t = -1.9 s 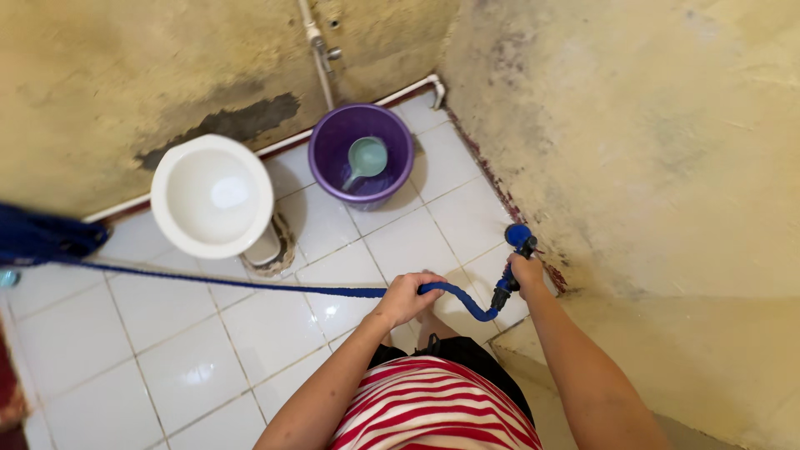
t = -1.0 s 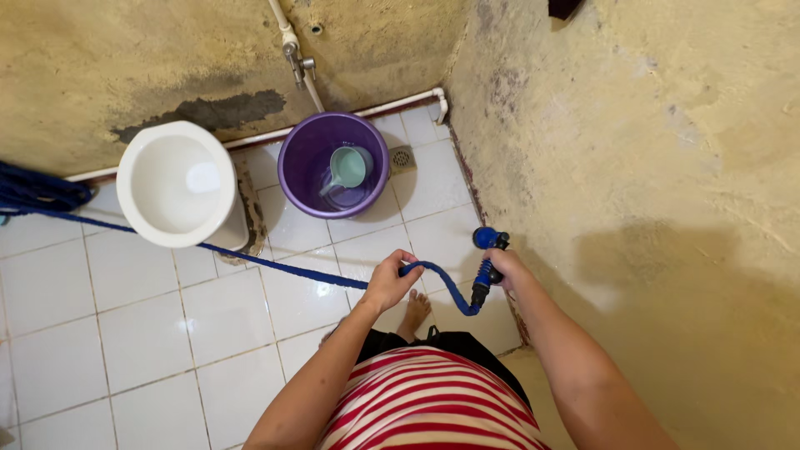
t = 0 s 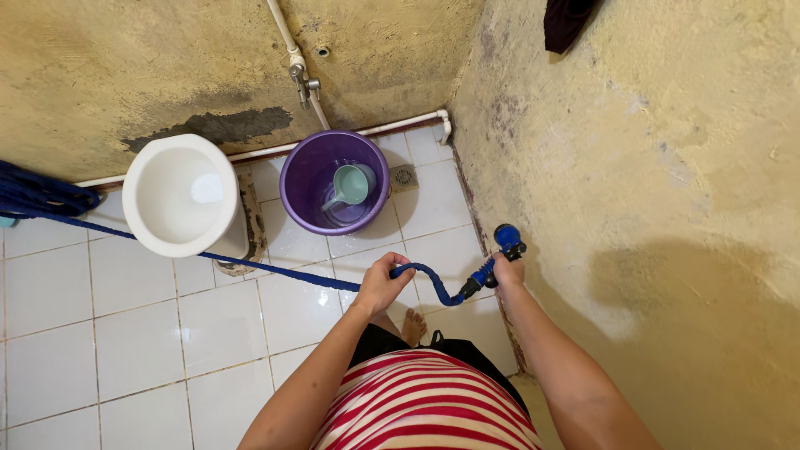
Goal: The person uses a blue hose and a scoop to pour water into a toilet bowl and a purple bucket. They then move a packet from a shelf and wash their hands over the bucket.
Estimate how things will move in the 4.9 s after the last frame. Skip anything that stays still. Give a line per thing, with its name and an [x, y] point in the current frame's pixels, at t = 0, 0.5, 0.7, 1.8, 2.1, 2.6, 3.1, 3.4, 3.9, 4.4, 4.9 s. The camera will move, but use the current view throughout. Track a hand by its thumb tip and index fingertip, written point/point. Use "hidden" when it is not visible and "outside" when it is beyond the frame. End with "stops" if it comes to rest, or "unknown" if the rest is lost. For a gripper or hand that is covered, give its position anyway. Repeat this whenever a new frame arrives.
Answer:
blue hose with spray nozzle: [492, 265] [497, 228] [496, 222] [493, 218] [497, 227] [464, 268] [377, 265] [309, 250] [266, 238] [271, 218] [296, 222]
left hand: [413, 270]/[407, 266] [414, 268]/[407, 266] [415, 268]/[408, 267] [418, 271]/[411, 269] [418, 273]/[412, 270] [404, 278]/[399, 278] [345, 295]/[343, 295] [309, 284]/[308, 284] [256, 265]/[256, 266] [257, 251]/[258, 251] [270, 257]/[269, 258]
right hand: [496, 252]/[495, 257] [498, 217]/[501, 224] [496, 212]/[500, 219] [490, 207]/[494, 210] [496, 218]/[499, 224] [461, 252]/[465, 257] [373, 261]/[378, 264] [308, 260]/[309, 248] [266, 248]/[273, 238] [273, 227]/[282, 223] [297, 230]/[312, 228]

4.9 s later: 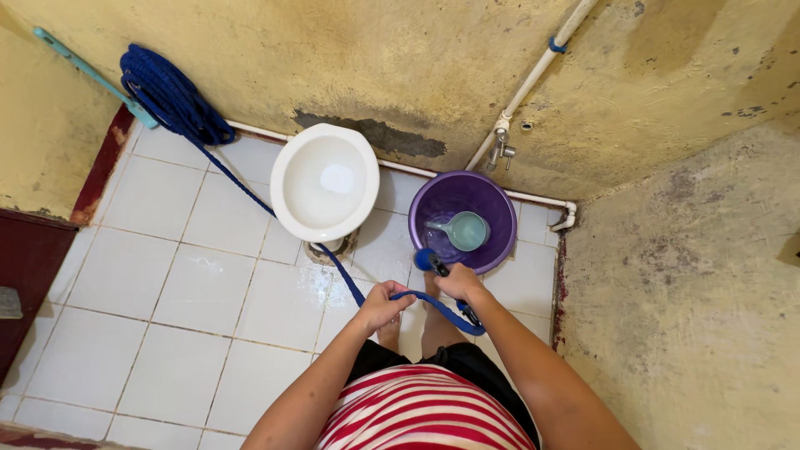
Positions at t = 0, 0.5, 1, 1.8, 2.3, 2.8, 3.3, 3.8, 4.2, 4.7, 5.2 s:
blue hose with spray nozzle: [444, 273] [436, 291] [353, 272] [222, 255] [68, 223] [16, 163] [58, 152] [56, 158] [15, 152] outside [8, 172]
left hand: [414, 298]/[409, 296] [376, 316]/[372, 315] [324, 356]/[321, 358] [181, 320]/[188, 317] [40, 249]/[44, 240] [4, 162]/[32, 173] [57, 153]/[84, 168] [53, 152]/[74, 173] [16, 145]/[42, 165] outside outside/[14, 203]
right hand: [438, 279]/[447, 281] [429, 279]/[431, 286] [348, 264]/[357, 264] [213, 240]/[237, 246] [48, 205]/[107, 208] outside/[50, 158] [153, 130]/[149, 133] [168, 102]/[184, 112] [138, 111]/[143, 112] [86, 171]/[95, 180] [138, 237]/[126, 240]

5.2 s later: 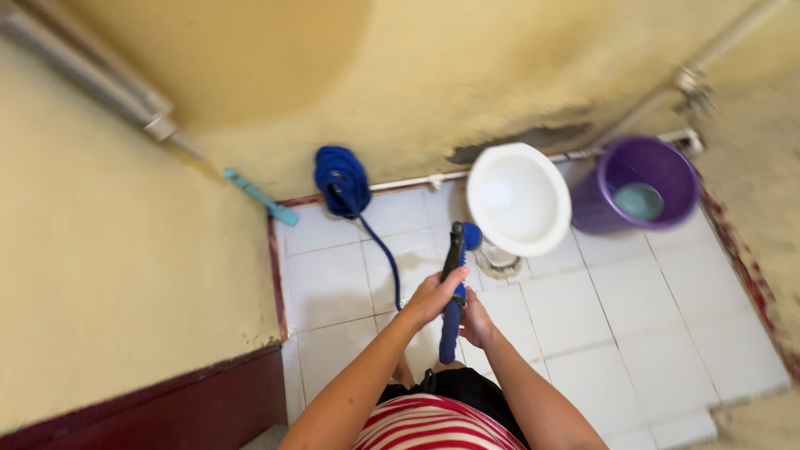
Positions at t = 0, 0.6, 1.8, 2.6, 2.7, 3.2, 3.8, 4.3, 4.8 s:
blue hose with spray nozzle: [455, 262] [488, 282] [542, 332] [462, 297] [437, 291] [324, 251] [247, 267] [214, 252] [293, 229]
left hand: [462, 268]/[461, 287] [510, 301]/[501, 292] [583, 380]/[572, 354] [500, 338]/[488, 330] [472, 330]/[461, 322] [335, 267]/[334, 269] [250, 269]/[255, 273] [218, 239]/[224, 242] [296, 211]/[296, 223]
right hand: [465, 290]/[449, 300] [552, 380]/[521, 378] [529, 369]/[502, 369] [552, 376]/[544, 376] [547, 373]/[536, 373] [506, 341]/[503, 341] [401, 194]/[400, 193] [230, 140]/[231, 138] [363, 246]/[350, 252]

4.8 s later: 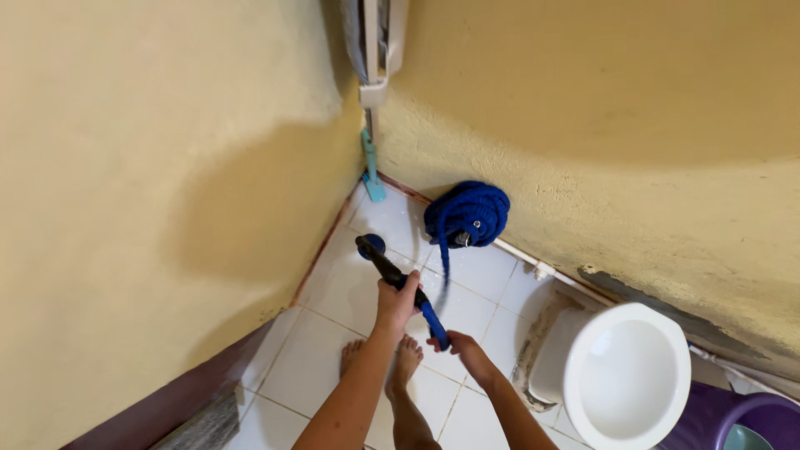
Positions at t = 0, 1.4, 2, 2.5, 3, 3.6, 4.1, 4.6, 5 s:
blue hose with spray nozzle: [392, 273] [440, 201] [440, 201] [440, 201] [440, 201] [440, 201] [440, 201] [440, 201] hidden
left hand: [418, 273]/[406, 281] [500, 308]/[497, 293] outside outside outside outside outside outside unknown
right hand: [452, 349]/[432, 342] [553, 324]/[566, 313] outside outside outside outside outside outside outside

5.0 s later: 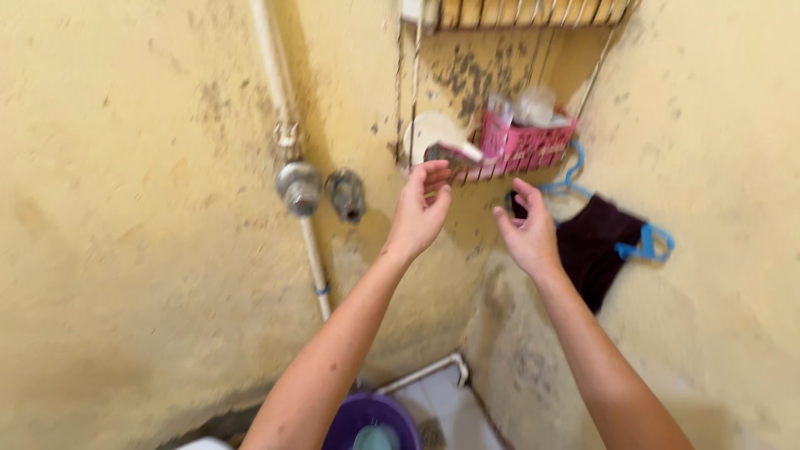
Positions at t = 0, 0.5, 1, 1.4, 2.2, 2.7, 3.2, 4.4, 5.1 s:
pink and silver foil packet: [452, 154] [474, 118] [574, 50] outside outside outside outside outside outside
left hand: [447, 188]/[444, 165] [456, 142]/[445, 113] [566, 58]/[566, 52] outside outside outside outside [428, 166]/[436, 155] [429, 151]/[438, 145]
right hand: [494, 208]/[515, 178] [494, 108]/[493, 112] [610, 23]/[604, 20] outside outside outside outside [456, 147]/[444, 148] [472, 148]/[458, 146]

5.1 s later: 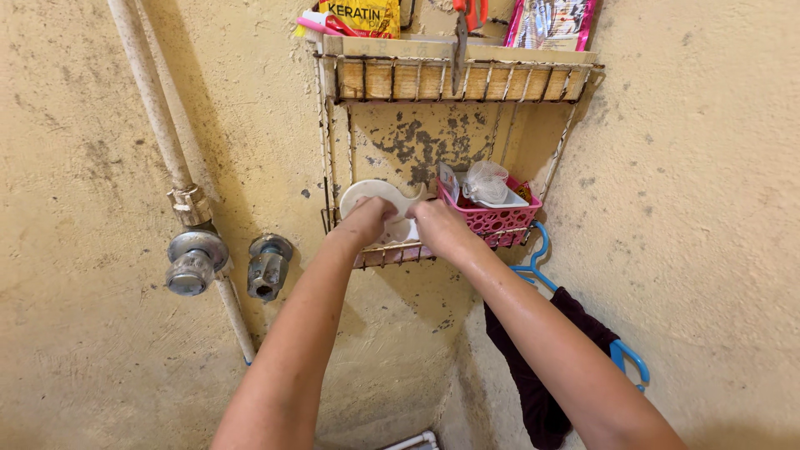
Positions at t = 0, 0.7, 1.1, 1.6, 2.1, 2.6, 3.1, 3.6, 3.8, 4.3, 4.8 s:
white soap bar: [408, 231] [389, 229] [389, 229] hidden hidden hidden hidden hidden hidden hidden hidden
metal faucet handle: hidden [261, 437] [261, 437] [261, 437] [285, 431] [279, 438] stops
left hand: [382, 217]/[394, 211] [373, 304]/[376, 282] [326, 382]/[348, 365] outside/[296, 444] outside outside outside outside outside outside outside
right hand: [424, 221]/[410, 217] [391, 281]/[387, 259] [341, 352]/[340, 330] [286, 426]/[285, 444] [278, 441]/[298, 419] [329, 441]/[321, 446] outside outside outside outside outside

